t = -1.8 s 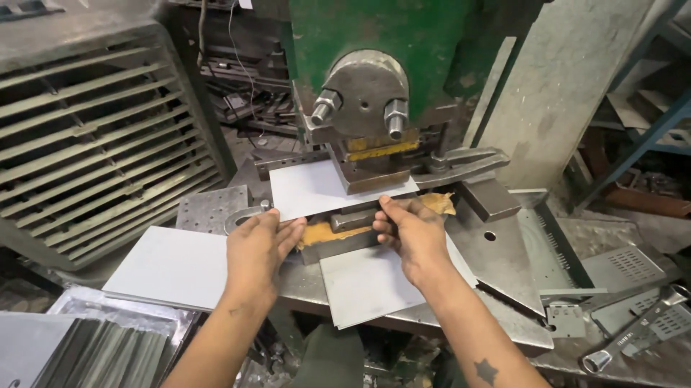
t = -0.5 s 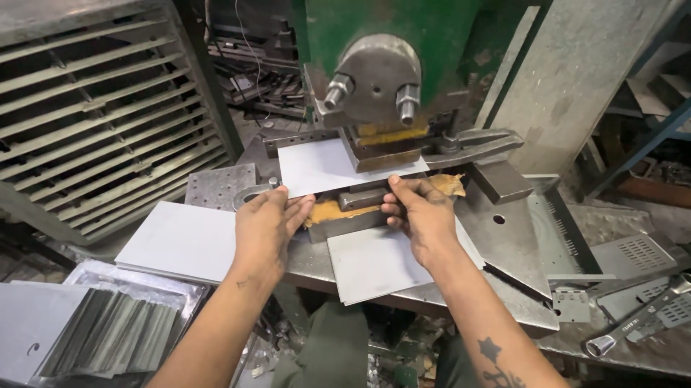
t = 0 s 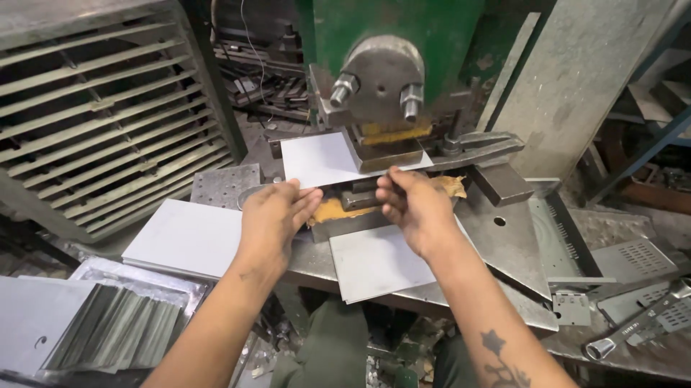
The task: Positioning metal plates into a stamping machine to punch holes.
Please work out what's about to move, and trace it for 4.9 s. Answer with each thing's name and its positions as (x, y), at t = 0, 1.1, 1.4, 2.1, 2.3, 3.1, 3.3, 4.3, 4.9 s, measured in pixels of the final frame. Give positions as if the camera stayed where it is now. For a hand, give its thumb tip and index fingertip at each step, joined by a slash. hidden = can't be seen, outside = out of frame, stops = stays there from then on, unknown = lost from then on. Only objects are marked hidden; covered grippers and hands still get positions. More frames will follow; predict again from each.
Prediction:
grey rectangular metal plate: (350, 158) (402, 250) (393, 253) (393, 253) (393, 253) (393, 253) (393, 253) hidden hidden
grey rectangular metal plate: (199, 239) (211, 239) (201, 239) (347, 196) (345, 172) (344, 162) (343, 162) (398, 251) (400, 261)
left hand: (292, 182)/(302, 186) (157, 238)/(114, 231) (122, 240)/(127, 252) (268, 217)/(286, 221) (278, 191)/(299, 197) (284, 188)/(294, 189) (283, 188)/(293, 188) (329, 282)/(330, 279) (183, 204)/(202, 202)
right hand: (396, 170)/(393, 175) (447, 260)/(441, 282) (418, 258)/(411, 279) (398, 228)/(392, 225) (398, 181)/(393, 184) (396, 173)/(397, 182) (396, 173)/(398, 183) (440, 264)/(439, 281) (509, 253)/(500, 272)

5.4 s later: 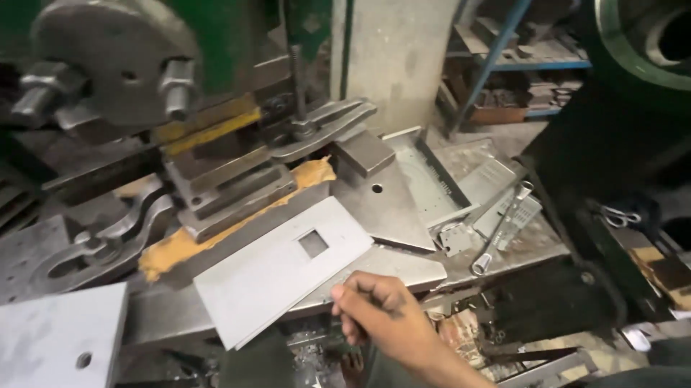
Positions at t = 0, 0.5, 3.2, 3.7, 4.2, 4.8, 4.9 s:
grey rectangular metal plate: (38, 345) (38, 345) outside outside outside (159, 188) (157, 184)
left hand: (97, 229)/(113, 222) (81, 242)/(94, 234) outside outside outside (55, 262)/(91, 252) (58, 255)/(88, 244)
right hand: (339, 293)/(338, 313) (338, 316)/(340, 337) unknown

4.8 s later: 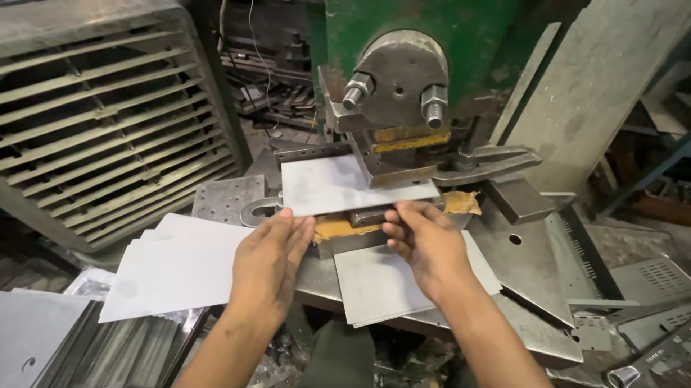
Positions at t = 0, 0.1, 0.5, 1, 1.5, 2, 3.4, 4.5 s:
grey rectangular metal plate: (356, 184) (355, 181) (352, 183) (355, 180) (370, 207) (414, 275) (401, 279) (401, 279)
grey rectangular metal plate: (186, 276) (186, 276) (186, 276) (186, 276) (186, 276) (197, 273) (354, 215) (358, 183)
left hand: (283, 215)/(296, 216) (284, 211)/(296, 210) (287, 208)/(296, 209) (290, 203)/(299, 207) (311, 248)/(322, 251) (120, 305)/(107, 319) (265, 238)/(280, 244) (295, 209)/(307, 209)
right hand: (405, 208)/(400, 210) (402, 202)/(398, 203) (402, 198)/(403, 205) (405, 195)/(407, 205) (413, 214)/(411, 222) (446, 294)/(444, 314) (409, 240)/(398, 242) (413, 197)/(411, 204)

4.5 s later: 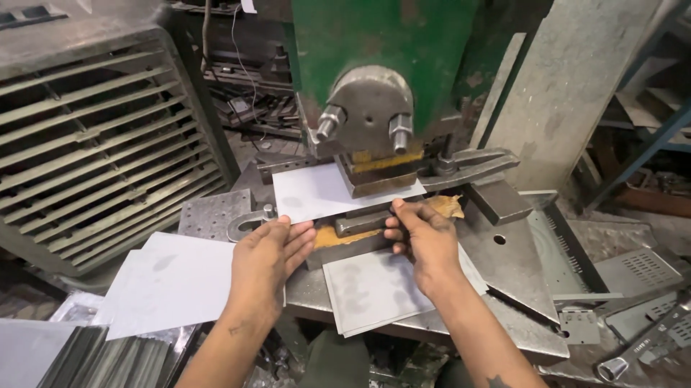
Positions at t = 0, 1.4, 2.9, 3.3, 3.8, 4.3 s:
grey rectangular metal plate: (343, 192) (404, 278) (393, 286) stops
grey rectangular metal plate: (188, 289) (199, 275) (343, 191) (344, 191) (345, 189) (352, 200)
left hand: (283, 219)/(295, 219) (100, 316)/(113, 323) (287, 220)/(305, 223) (287, 219)/(305, 223) (288, 217)/(303, 223) (299, 230)/(311, 242)
right hand: (399, 203)/(397, 210) (435, 294)/(431, 321) (394, 200)/(395, 212) (394, 200)/(395, 213) (395, 199)/(396, 211) (400, 209)/(402, 217)

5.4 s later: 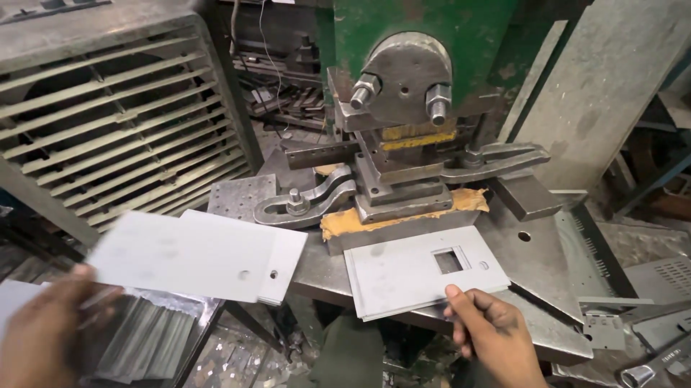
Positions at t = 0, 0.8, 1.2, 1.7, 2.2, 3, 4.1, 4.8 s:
grey rectangular metal plate: (179, 257) (363, 190) (367, 180) (369, 181) (371, 177) (427, 279) (421, 276) (421, 276)
grey rectangular metal plate: (254, 233) (254, 233) (254, 233) (254, 233) (254, 233) (254, 233) (233, 262) (364, 189)
left hand: (80, 270)/(100, 277) (296, 215)/(310, 218) (312, 207)/(323, 211) (313, 206)/(323, 211) (313, 204)/(322, 209) (325, 311)/(329, 309) (140, 295)/(146, 301) (292, 212)/(308, 213)
right hand: (451, 289)/(448, 317) (405, 199)/(403, 207) (412, 194)/(411, 206) (412, 194)/(412, 207) (413, 193)/(413, 208) (475, 297)/(473, 301) (446, 291)/(437, 308) (414, 206)/(410, 211)

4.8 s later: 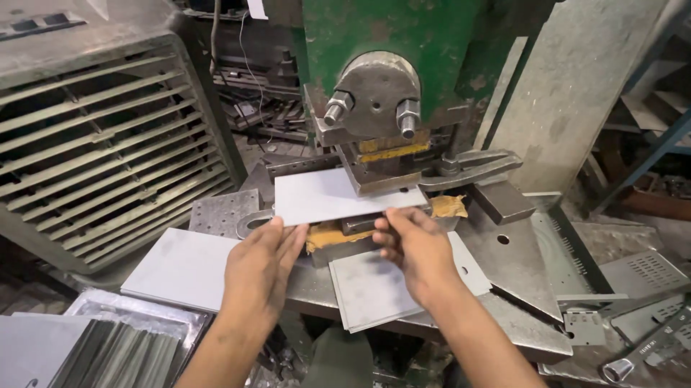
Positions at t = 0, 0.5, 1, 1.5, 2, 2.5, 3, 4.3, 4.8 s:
grey rectangular metal plate: (345, 197) (343, 189) (353, 182) (367, 194) (420, 272) (404, 276) stops
grey rectangular metal plate: (192, 269) (192, 269) (192, 269) (192, 269) (192, 269) (202, 273) (258, 251) (350, 188) (353, 188)
left hand: (274, 224)/(290, 224) (283, 218)/(292, 216) (286, 213)/(296, 212) (301, 222)/(308, 225) (301, 303)/(306, 306) (155, 291)/(132, 297) (172, 278)/(184, 291) (281, 214)/(296, 217) (284, 212)/(296, 218)
right hand: (394, 212)/(390, 217) (391, 200)/(393, 211) (395, 199)/(399, 212) (408, 206)/(405, 209) (457, 286)/(453, 296) (447, 286)/(440, 309) (404, 294)/(395, 300) (387, 202)/(387, 210) (390, 202)/(389, 211)

